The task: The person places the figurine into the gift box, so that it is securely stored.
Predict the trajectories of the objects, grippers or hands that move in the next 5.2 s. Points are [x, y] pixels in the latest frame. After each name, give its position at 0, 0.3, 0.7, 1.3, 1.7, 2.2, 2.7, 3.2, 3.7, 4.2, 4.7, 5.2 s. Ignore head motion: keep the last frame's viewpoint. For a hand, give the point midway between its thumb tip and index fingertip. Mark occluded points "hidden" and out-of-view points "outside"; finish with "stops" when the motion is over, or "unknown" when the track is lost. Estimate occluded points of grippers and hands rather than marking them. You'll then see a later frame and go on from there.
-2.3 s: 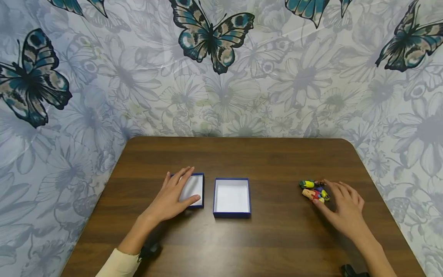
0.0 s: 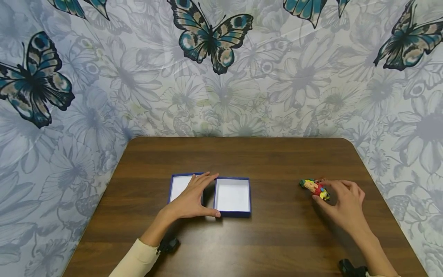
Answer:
red-topped ice cream cone figurine: [315, 189] [315, 188] [312, 188] [310, 184] [311, 182] [307, 181] [305, 181] [306, 181] [302, 180] [299, 180] [284, 182] [266, 184]
right hand: [311, 191] [309, 190] [306, 190] [304, 185] [305, 180] [302, 181] [303, 178] [298, 183] [295, 183] [293, 183] [278, 185] [260, 186]

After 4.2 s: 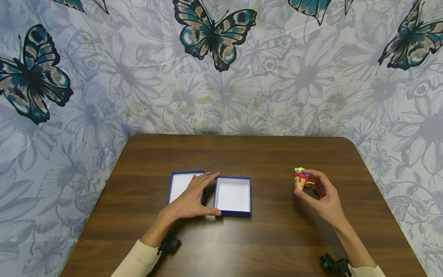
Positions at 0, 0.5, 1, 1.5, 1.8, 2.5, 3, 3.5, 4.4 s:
red-topped ice cream cone figurine: [300, 179] [285, 182] [267, 183] [250, 183] [243, 184] [230, 190] [227, 190] [223, 197] [222, 202]
right hand: [294, 182] [279, 184] [261, 185] [244, 187] [237, 187] [225, 194] [221, 193] [218, 199] [217, 201]

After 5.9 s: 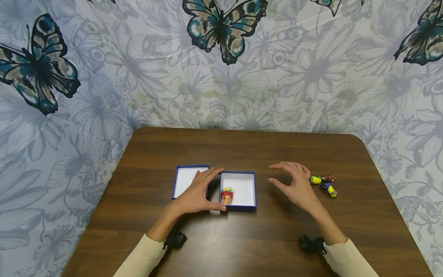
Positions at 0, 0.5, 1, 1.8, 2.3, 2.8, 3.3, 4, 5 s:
yellow minion figurine in blue: [330, 190] [330, 190] [330, 190] [330, 189] [330, 189] [335, 187] [338, 183] [340, 184] [334, 181]
right hand: [264, 174] [296, 178] [321, 183] [324, 189] [325, 189] [330, 187] [333, 183] [337, 180] [328, 183]

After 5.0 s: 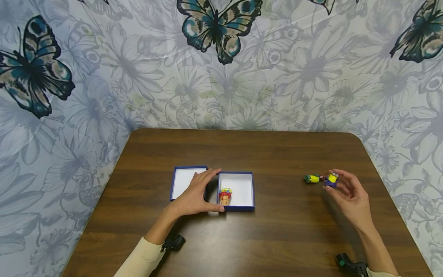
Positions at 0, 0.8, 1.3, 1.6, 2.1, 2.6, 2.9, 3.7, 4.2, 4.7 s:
yellow minion figurine in blue: [332, 180] [328, 180] [324, 179] [317, 179] [303, 178] [284, 181] [273, 182] [248, 185] [240, 186] [237, 195]
right hand: [325, 182] [325, 182] [321, 181] [313, 181] [298, 179] [280, 182] [268, 183] [243, 185] [235, 187] [231, 196]

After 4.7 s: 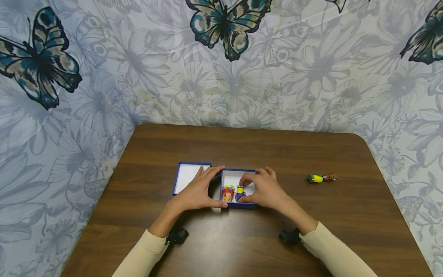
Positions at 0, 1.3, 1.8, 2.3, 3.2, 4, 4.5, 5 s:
right hand: [234, 193] [234, 196] [236, 192] [253, 184] [303, 176] [308, 175] [309, 176] [312, 175]

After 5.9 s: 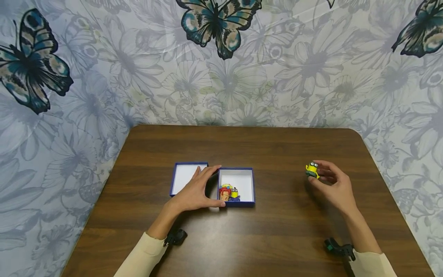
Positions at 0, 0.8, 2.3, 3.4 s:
yellow minion figurine in green: [312, 170] [304, 171] [255, 178] [243, 186]
right hand: [306, 170] [297, 171] [248, 178] [236, 186]

